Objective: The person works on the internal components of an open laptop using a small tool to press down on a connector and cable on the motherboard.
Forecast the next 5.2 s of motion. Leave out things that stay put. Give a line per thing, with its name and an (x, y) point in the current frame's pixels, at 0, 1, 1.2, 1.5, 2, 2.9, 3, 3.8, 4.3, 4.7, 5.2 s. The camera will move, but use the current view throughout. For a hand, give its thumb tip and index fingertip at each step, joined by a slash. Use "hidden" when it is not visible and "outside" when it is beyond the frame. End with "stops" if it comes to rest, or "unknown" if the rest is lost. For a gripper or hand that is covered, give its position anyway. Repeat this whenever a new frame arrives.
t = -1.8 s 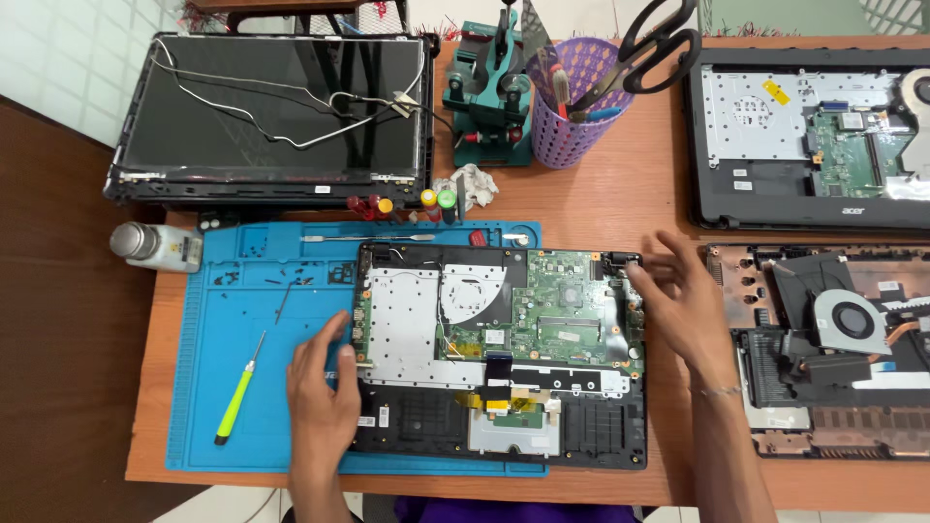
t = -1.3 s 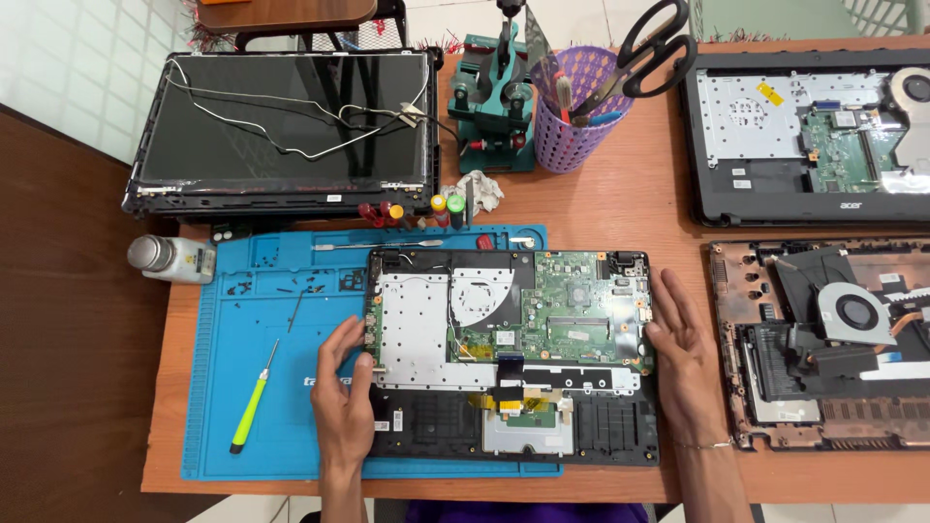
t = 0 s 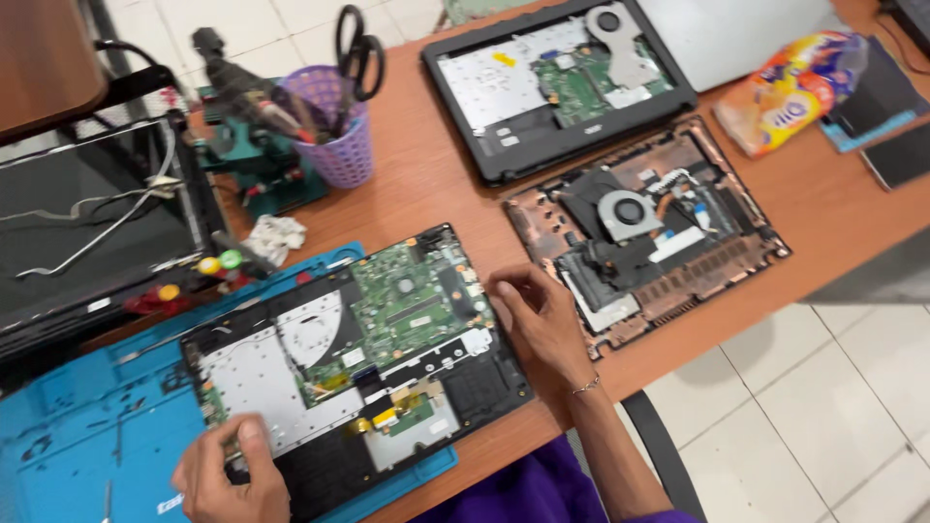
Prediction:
copper heat pipe heatsink with black fins: hidden (662, 225) (664, 227) (663, 231) (661, 239) (582, 281) (562, 292) (397, 352) (345, 334) (333, 327) (334, 323)
left hand: (250, 424)/(251, 427) (618, 268)/(598, 232) (633, 283)/(612, 246) (640, 279)/(621, 252) (635, 279)/(620, 254) (546, 320)/(541, 292) (522, 336)/(514, 309) (358, 409)/(341, 383) (294, 377)/(284, 354) (283, 372)/(273, 351) (290, 373)/(274, 351)
right hand: (502, 287)/(494, 281) (650, 262)/(656, 223) (651, 265)/(655, 234) (659, 264)/(661, 239) (694, 256)/(697, 239) (636, 259)/(643, 216) (614, 269)/(621, 220) (456, 313)/(446, 264) (409, 291)/(401, 275) (408, 279)/(395, 260) (403, 268)/(390, 249)

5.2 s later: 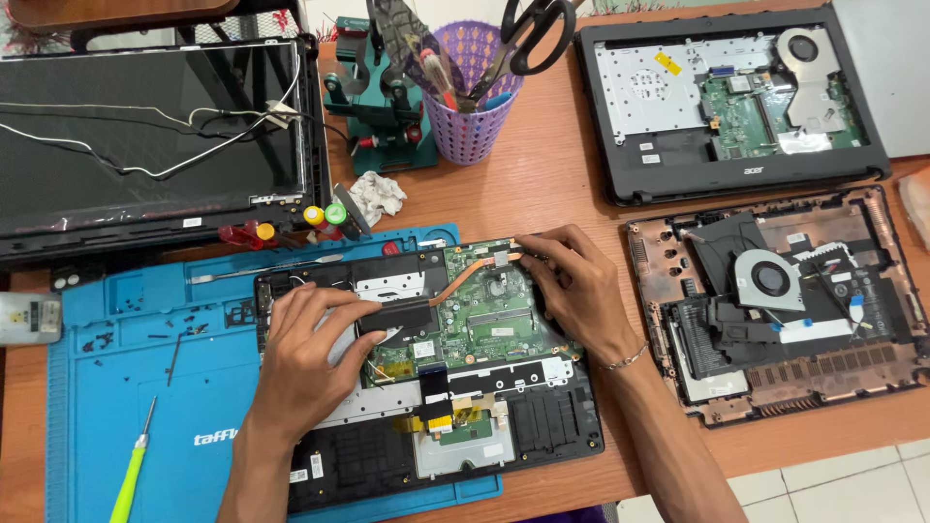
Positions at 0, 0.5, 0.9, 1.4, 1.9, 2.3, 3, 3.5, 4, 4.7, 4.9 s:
copper heat pipe heatsink with black fins: (439, 299) (437, 309) (415, 305) (431, 317) (430, 317) (430, 316) (431, 306) (434, 295) (431, 291) (434, 279) (434, 278)
left hand: (380, 336)/(373, 309) (379, 350)/(374, 321) (351, 343)/(343, 312) (368, 352)/(363, 323) (368, 353)/(363, 325) (367, 349)/(363, 321) (365, 337)/(360, 303) (360, 330)/(361, 311) (370, 329)/(369, 299) (375, 306)/(375, 277) (377, 304)/(376, 276)
right hand: (523, 262)/(518, 237) (524, 273)/(518, 247) (556, 258)/(540, 234) (532, 273)/(520, 251) (525, 282)/(519, 259) (523, 284)/(520, 264) (527, 273)/(527, 258) (530, 275)/(532, 264) (524, 294)/(532, 273) (517, 302)/(517, 280) (515, 301)/(519, 279)

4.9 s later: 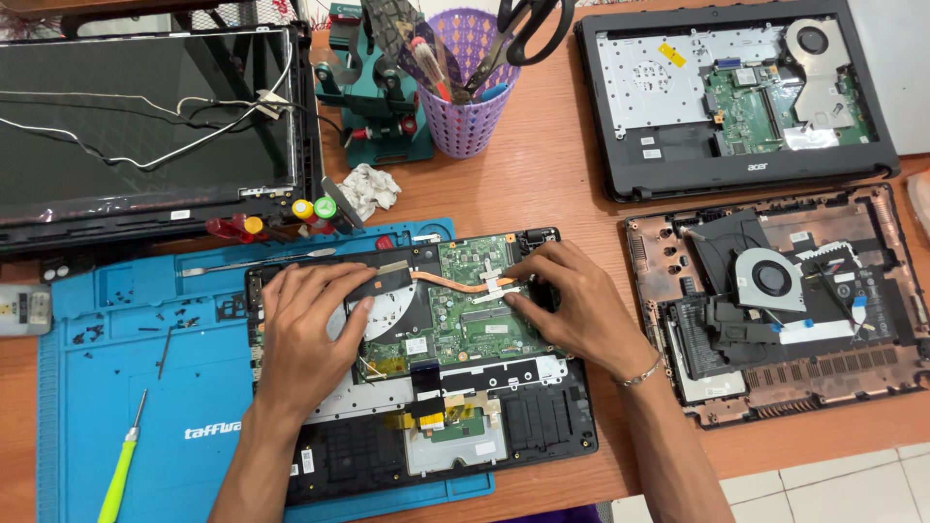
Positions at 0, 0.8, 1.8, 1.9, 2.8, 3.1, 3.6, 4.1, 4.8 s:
left hand: (368, 302)/(368, 273) (374, 286)/(376, 257) (327, 276)/(345, 256) (320, 274)/(332, 256) (344, 281)/(343, 270) (352, 285)/(350, 277) (366, 287)/(362, 259) (367, 288)/(367, 263) (367, 300)/(367, 256)

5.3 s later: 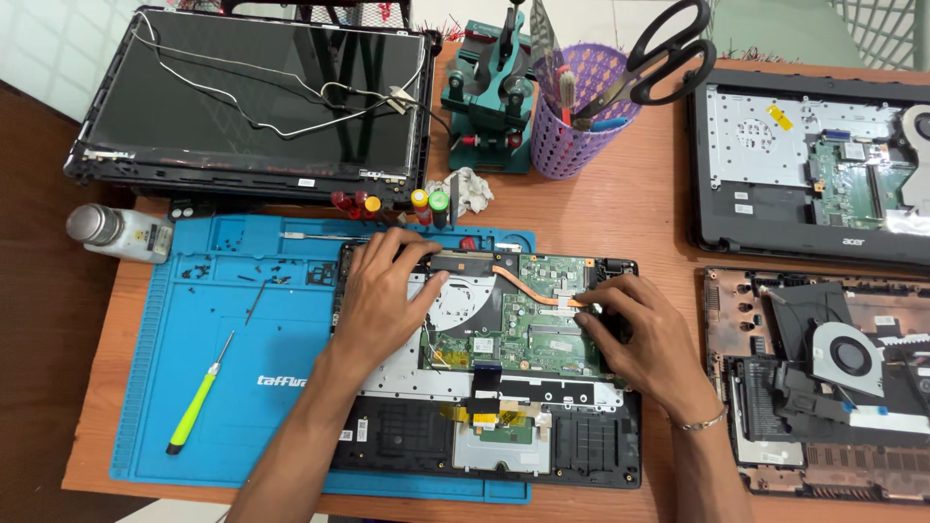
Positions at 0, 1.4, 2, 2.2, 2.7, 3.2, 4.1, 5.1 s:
lime green screwdriver: (199, 397) (199, 397) (199, 397) (199, 397) (207, 384) (207, 389) (228, 373) (260, 376)
left hand: (444, 276)/(434, 248) (476, 293)/(475, 267) (495, 308)/(483, 261) (474, 308)/(461, 263) (228, 392)/(202, 376) (200, 406)/(193, 400) (204, 394)/(204, 380) (236, 396)/(238, 381)
right hand: (580, 319)/(583, 299) (583, 320)/(584, 302) (585, 324)/(584, 304) (585, 324)/(585, 302) (574, 315)/(575, 293) (451, 359)/(446, 332) (285, 341)/(281, 328) (306, 353)/(301, 343)

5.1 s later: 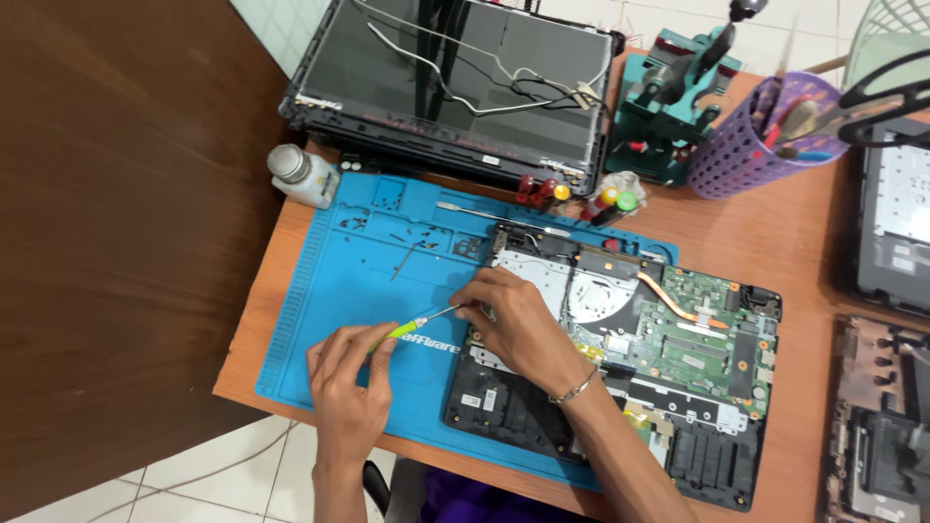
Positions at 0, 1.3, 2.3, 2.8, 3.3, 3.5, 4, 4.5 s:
copper heat pipe heatsink with black fins: (647, 280) (647, 280) (672, 318) (679, 317) (694, 321) (715, 331) stops
lime green screwdriver: (405, 328) (673, 344) (796, 312) (806, 286) (826, 282) (858, 297) hidden hidden
left hand: (390, 341)/(392, 327) (591, 344)/(603, 327) (686, 317)/(708, 309) (700, 296)/(719, 284) (713, 300)/(730, 289) (735, 313)/(756, 302) (726, 305)/(753, 292) (704, 301)/(727, 287)
right hand: (459, 315)/(455, 305) (651, 351)/(656, 339) (721, 355)/(725, 332) (716, 353)/(716, 330) (718, 351)/(716, 330) (718, 352)/(718, 329) (718, 354)/(717, 333) (710, 328)/(783, 285)

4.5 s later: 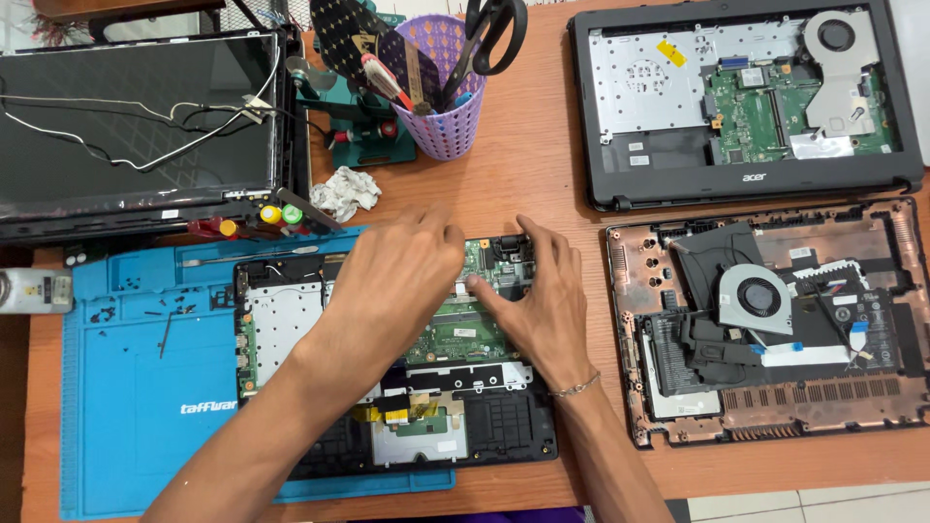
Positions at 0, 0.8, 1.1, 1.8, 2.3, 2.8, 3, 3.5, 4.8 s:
left hand: (417, 272)/(433, 250) (439, 264)/(443, 250) (435, 270)/(440, 258) (430, 273)/(440, 255) (438, 273)/(446, 257) (450, 270)/(454, 258) (434, 266)/(440, 254) (433, 274)/(443, 256) (430, 263)/(435, 251)

